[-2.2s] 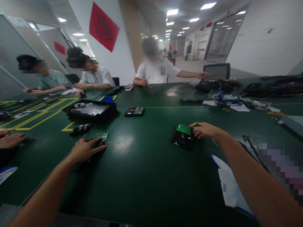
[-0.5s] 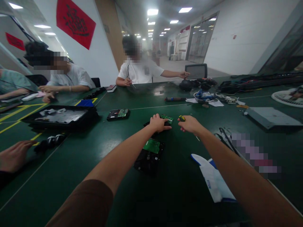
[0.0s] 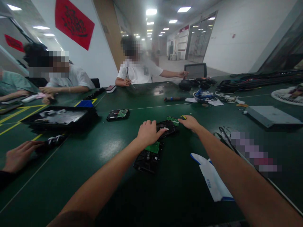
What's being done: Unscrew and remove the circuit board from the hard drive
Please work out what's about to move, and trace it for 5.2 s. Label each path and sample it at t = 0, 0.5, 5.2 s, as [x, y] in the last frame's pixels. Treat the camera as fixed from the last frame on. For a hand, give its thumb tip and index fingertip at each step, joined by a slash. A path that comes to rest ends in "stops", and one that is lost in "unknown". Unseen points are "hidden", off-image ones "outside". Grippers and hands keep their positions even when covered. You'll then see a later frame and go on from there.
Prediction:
yellow and black screwdriver: [184, 118] [181, 119] [195, 120]
left hand: [167, 129]/[156, 123] [162, 151]/[149, 134] unknown
right hand: [178, 119]/[181, 120] [175, 123]/[181, 119] [196, 123]/[197, 122]

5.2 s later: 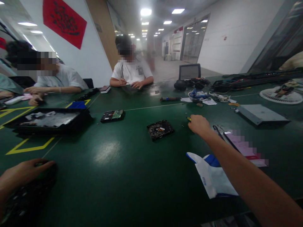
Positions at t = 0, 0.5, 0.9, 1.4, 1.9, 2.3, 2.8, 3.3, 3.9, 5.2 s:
green circuit board with white label: hidden hidden hidden hidden [185, 123] [168, 128] [169, 130] [168, 130] [170, 129] [165, 130]
yellow and black screwdriver: [190, 119] [190, 120] [191, 118] [191, 120] [194, 117] [181, 134] [182, 133] [178, 129] [179, 126] hidden
right hand: [191, 122]/[192, 121] [191, 123]/[192, 121] [191, 121]/[193, 120] [191, 122]/[192, 122] [189, 120]/[190, 118] [171, 130]/[172, 119] [170, 129]/[170, 122] [169, 131]/[170, 122] [172, 127]/[174, 123] unknown

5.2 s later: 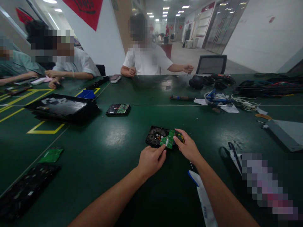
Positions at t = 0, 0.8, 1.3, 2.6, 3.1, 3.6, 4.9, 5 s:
black hard drive with exposed motor hub: [160, 137] [160, 139] [160, 138] [161, 139] [161, 140] [161, 139] [163, 145] [162, 144]
green circuit board with white label: [168, 140] [168, 141] [168, 141] [169, 141] [169, 141] [169, 141] [170, 148] [170, 147]
yellow and black screwdriver: hidden [179, 139] [179, 138] [179, 138] [179, 139] [179, 138] [199, 148] [199, 147]
left hand: [165, 151]/[166, 145] [166, 155]/[166, 146] [165, 154]/[166, 146] [164, 156]/[166, 146] stops

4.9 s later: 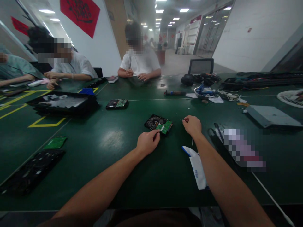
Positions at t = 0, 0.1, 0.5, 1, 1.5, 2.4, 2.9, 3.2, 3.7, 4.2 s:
black hard drive with exposed motor hub: [158, 124] [157, 123] [158, 123] [158, 123] [160, 125] [158, 130] [158, 130] [159, 133] stops
green circuit board with white label: [165, 127] [165, 126] [166, 125] [167, 125] [169, 130] [155, 135] [157, 135] [159, 136] stops
yellow and black screwdriver: [190, 129] [190, 128] [190, 128] [181, 122] [182, 126] [181, 125] [165, 115] hidden hidden hidden
left hand: [159, 133]/[160, 130] [159, 133]/[160, 130] [165, 133]/[165, 127] [166, 136]/[169, 130] [164, 140]/[167, 135] [154, 143]/[152, 134] [157, 143]/[154, 133] [153, 139]/[155, 134] stops
right hand: [184, 119]/[184, 119] [183, 119]/[184, 120] [183, 118]/[183, 119] [172, 121]/[173, 122] [171, 125]/[172, 126] [172, 119]/[172, 120] [157, 117]/[158, 118] [154, 126]/[155, 127] stops

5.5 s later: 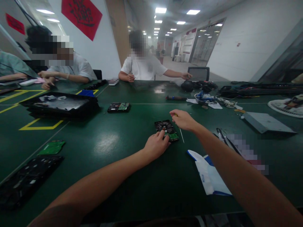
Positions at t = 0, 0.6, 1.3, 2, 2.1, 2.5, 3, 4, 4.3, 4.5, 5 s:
green circuit board with white label: [171, 136] [170, 134] [167, 134] [166, 134] stops
yellow and black screwdriver: [178, 124] [177, 114] [161, 97] [157, 110] [156, 111] [158, 110] [160, 114] stops
left hand: [169, 142]/[167, 138] [175, 137]/[168, 124] [164, 103]/[169, 88] [162, 116]/[161, 107] [162, 117]/[160, 108] [163, 113]/[160, 106] [166, 116]/[163, 111] stops
right hand: [174, 116]/[170, 114] [170, 116]/[175, 108] [174, 124]/[178, 119] [172, 130]/[175, 125] [172, 130]/[175, 125] [171, 131]/[173, 126] stops

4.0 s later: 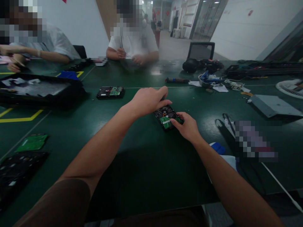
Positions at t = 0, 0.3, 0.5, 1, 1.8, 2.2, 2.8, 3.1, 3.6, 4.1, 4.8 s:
left hand: [169, 102]/[164, 95] [170, 101]/[165, 94] [170, 101]/[165, 95] [171, 102]/[166, 95] [173, 100]/[174, 92] [172, 99]/[172, 94] [173, 89]/[173, 97] [172, 90]/[173, 95] [170, 91]/[168, 93] [167, 90]/[170, 93] [166, 89]/[171, 93]

